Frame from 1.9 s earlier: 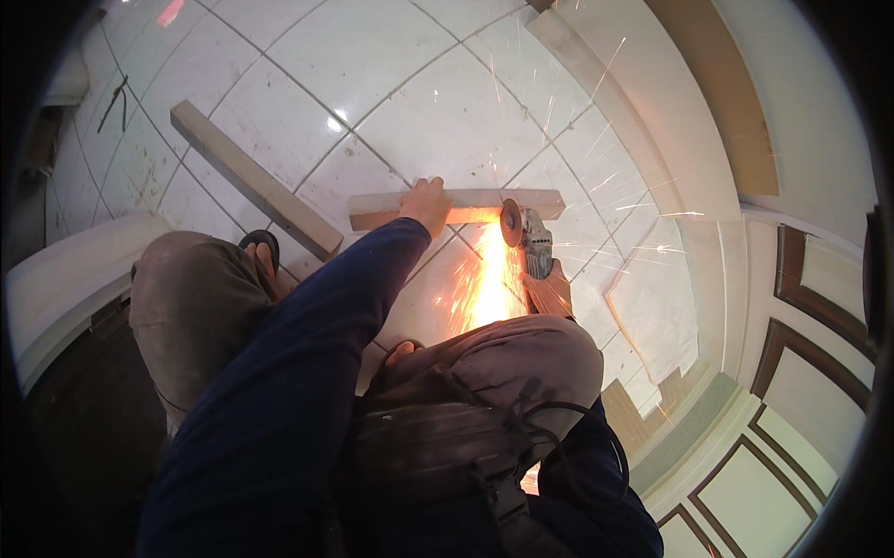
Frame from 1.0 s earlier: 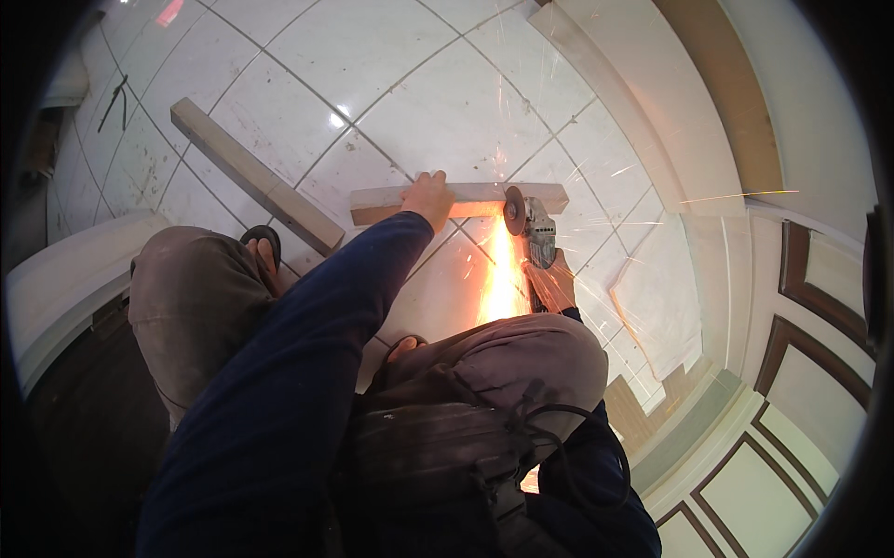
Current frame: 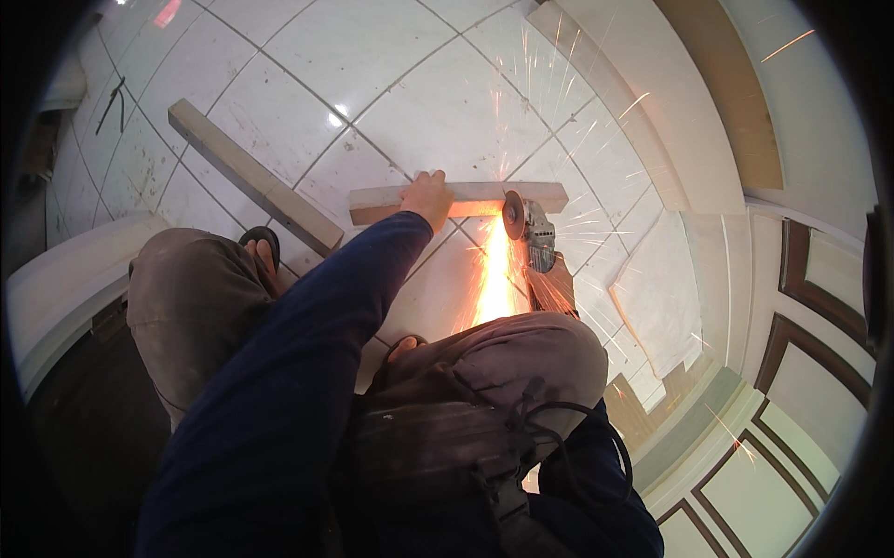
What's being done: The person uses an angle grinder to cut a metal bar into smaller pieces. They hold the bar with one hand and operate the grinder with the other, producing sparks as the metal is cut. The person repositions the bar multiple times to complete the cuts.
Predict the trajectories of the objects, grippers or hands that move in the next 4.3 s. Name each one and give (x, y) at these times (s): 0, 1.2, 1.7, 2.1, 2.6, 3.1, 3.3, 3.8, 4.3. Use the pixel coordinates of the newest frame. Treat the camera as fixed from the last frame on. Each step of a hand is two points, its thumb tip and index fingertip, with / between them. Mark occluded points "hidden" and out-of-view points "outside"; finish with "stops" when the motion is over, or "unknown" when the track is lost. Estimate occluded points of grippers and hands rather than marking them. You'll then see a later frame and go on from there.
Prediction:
angle grinder: (539, 239) (538, 238) (535, 237) (537, 238) (536, 238) (535, 237) (546, 235) (583, 275) (583, 293)
square metal bar: (251, 179) (251, 179) (251, 179) (251, 179) (251, 179) (251, 179) (251, 179) (254, 172) (249, 138)
left hand: (429, 206)/(435, 196) (429, 206)/(433, 197) (425, 206)/(430, 196) (427, 206)/(432, 197) (428, 206)/(433, 196) (434, 205)/(437, 199) (436, 204)/(437, 195) (284, 182)/(250, 195) (276, 129)/(274, 144)
right hand: (523, 268)/(542, 258) (521, 267)/(542, 260) (518, 268)/(539, 260) (519, 268)/(542, 258) (520, 268)/(541, 260) (524, 266)/(545, 257) (533, 265)/(547, 256) (559, 290)/(561, 285) (569, 307)/(571, 302)

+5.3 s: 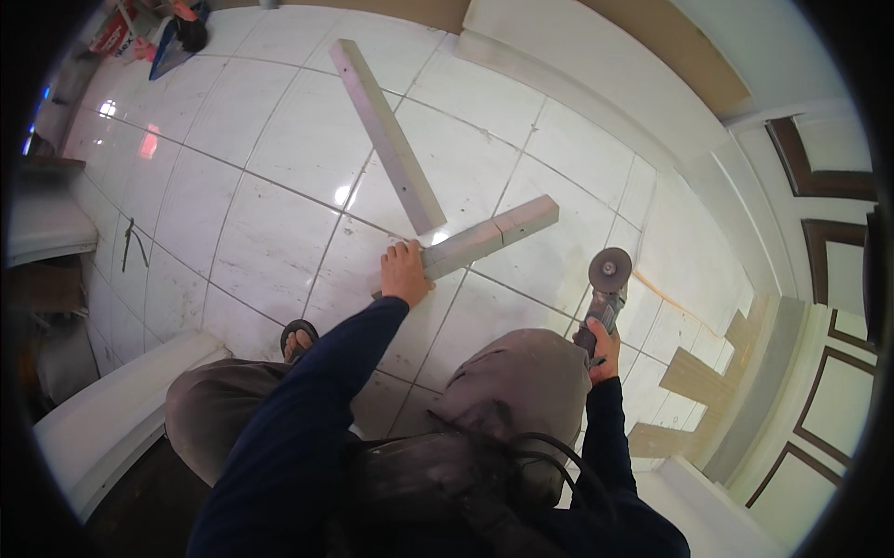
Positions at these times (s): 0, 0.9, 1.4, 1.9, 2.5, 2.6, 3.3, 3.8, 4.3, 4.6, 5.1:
angle grinder: (603, 303) (592, 291) (598, 293) (606, 291) (592, 279) (589, 275) (520, 254) (527, 243) (548, 231) (548, 229) (552, 262)
square metal bar: (471, 244) (401, 190) (382, 176) (382, 176) (418, 226) (422, 228) (434, 225) (434, 224) (455, 208) (454, 205) (405, 252)
square metal bar: (387, 135) (387, 135) (387, 135) (376, 128) (389, 236) stops
left hand: (431, 282)/(415, 251) (357, 216)/(348, 193) (354, 200)/(341, 204) (405, 217)/(409, 218) (384, 248)/(380, 220) (386, 258)/(381, 228) (413, 265)/(397, 232) (408, 258)/(399, 232) (426, 256)/(412, 225) (451, 245)/(439, 195) (406, 270)/(402, 222)
right hand: (593, 319)/(593, 318) (583, 309)/(583, 306) (575, 307)/(577, 302) (592, 311)/(593, 308) (579, 301)/(584, 293) (576, 299)/(583, 288) (520, 286)/(541, 259) (523, 276)/(547, 251) (542, 263)/(565, 241) (544, 261)/(563, 245) (537, 294)/(560, 275)

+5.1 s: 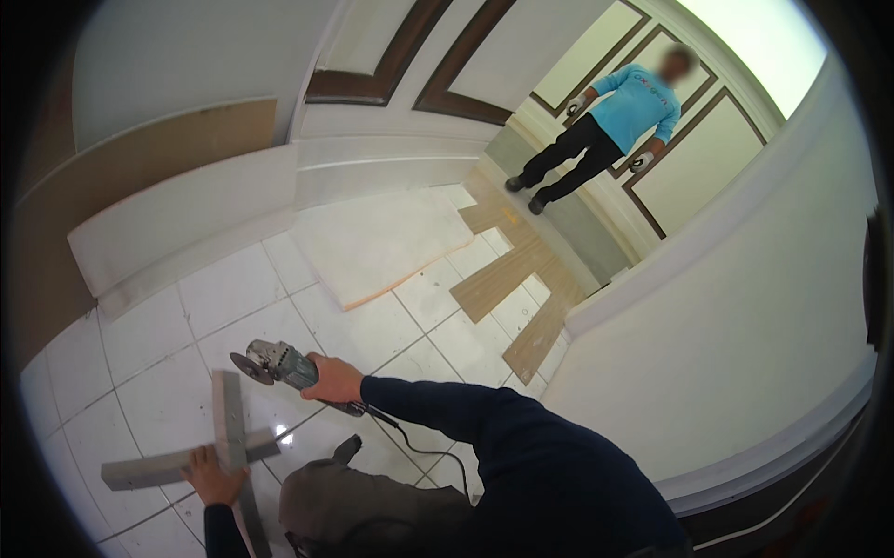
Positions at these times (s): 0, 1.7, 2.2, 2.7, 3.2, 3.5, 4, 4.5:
angle grinder: (291, 367) (279, 378) (275, 379) (270, 376) (266, 377) stops
square metal bar: (235, 467) (244, 439) stops
left hand: (245, 478)/(208, 451) (270, 474)/(242, 472) stops
right hand: (306, 397)/(309, 366) (303, 393)/(288, 362) (301, 393)/(284, 362) (295, 394)/(281, 363) stops

